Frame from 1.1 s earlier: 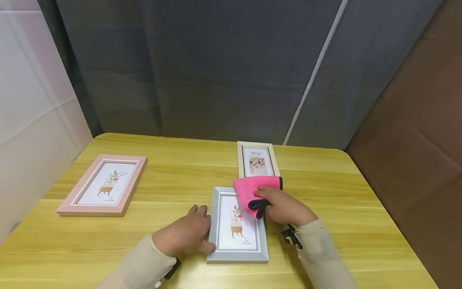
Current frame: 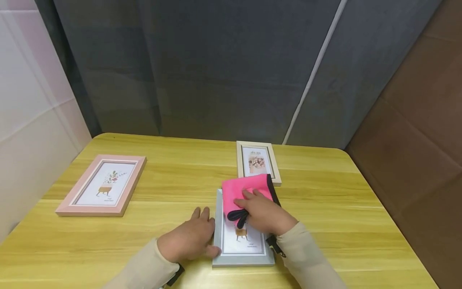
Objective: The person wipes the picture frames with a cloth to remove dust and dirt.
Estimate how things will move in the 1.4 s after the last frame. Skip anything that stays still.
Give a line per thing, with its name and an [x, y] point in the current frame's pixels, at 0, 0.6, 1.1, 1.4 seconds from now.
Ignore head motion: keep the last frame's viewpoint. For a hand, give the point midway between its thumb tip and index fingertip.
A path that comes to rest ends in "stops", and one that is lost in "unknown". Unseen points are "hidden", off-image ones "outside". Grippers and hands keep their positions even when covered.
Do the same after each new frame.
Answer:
pink cloth with black trim: [248, 197] [267, 192] [254, 194] [262, 193]
right hand: [232, 206] [248, 202] [241, 204] [243, 202]

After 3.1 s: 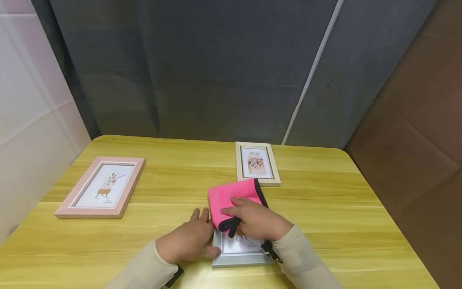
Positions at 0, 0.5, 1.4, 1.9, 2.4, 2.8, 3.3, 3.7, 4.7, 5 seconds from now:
pink cloth with black trim: [235, 203] [256, 198] [239, 200] [248, 200] [271, 192] [240, 199] [234, 223] [234, 221] [235, 212] [234, 212]
right hand: [223, 216] [237, 207] [224, 214] [229, 209] [249, 204] [226, 207] [224, 233] [217, 233] [214, 226] [219, 226]

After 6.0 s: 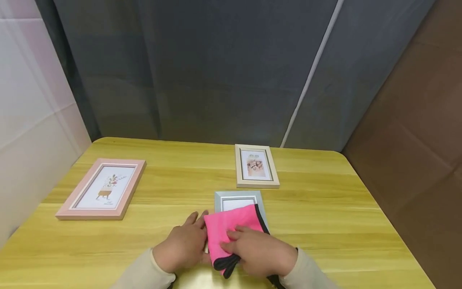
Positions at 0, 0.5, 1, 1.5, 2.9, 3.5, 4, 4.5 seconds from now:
pink cloth with black trim: [235, 233] [234, 209] [236, 230] [235, 223] [235, 210] [251, 226] [240, 224] [255, 225]
blue-gray picture frame: [242, 226] [242, 227] [242, 226] [242, 226] [242, 227] [243, 227] [235, 217] [235, 217]
left hand: [207, 240] [208, 240] [207, 241] [207, 241] [209, 240] [203, 222] [202, 201] [202, 201]
right hand: [220, 246] [217, 223] [218, 245] [216, 237] [216, 222] [239, 237] [219, 240] [232, 245]

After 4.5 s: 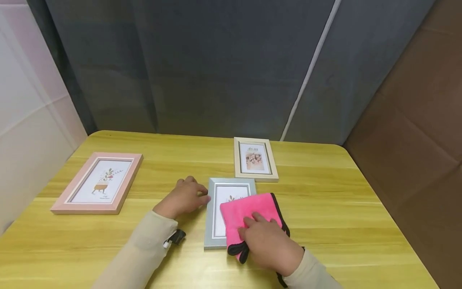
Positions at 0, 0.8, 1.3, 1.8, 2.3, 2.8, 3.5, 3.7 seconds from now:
pink cloth with black trim: [253, 221] [253, 226] [254, 223] [227, 232] [229, 227] [254, 212] [256, 213] [281, 195]
right hand: [229, 240] [226, 244] [230, 237] [216, 247] [218, 241] [234, 231] [245, 225] [269, 200]

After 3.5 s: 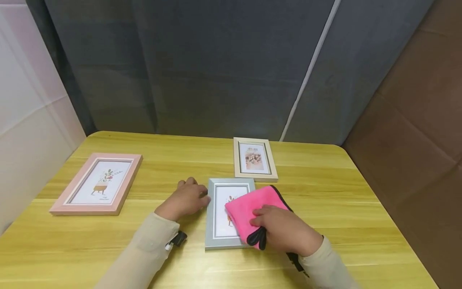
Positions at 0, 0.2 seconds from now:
pink cloth with black trim: [256, 213] [281, 195]
right hand: [245, 225] [269, 200]

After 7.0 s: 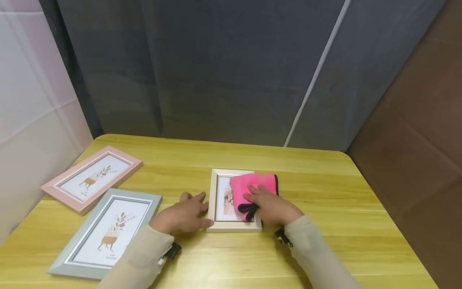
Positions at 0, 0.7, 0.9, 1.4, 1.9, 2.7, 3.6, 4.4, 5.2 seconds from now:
pink cloth with black trim: [253, 192] [255, 210] [253, 189] [256, 209] [252, 179] [252, 185] [252, 185] [255, 201] [258, 180]
right hand: [242, 202] [244, 218] [240, 198] [244, 216] [239, 189] [239, 196] [239, 196] [242, 209] [244, 185]

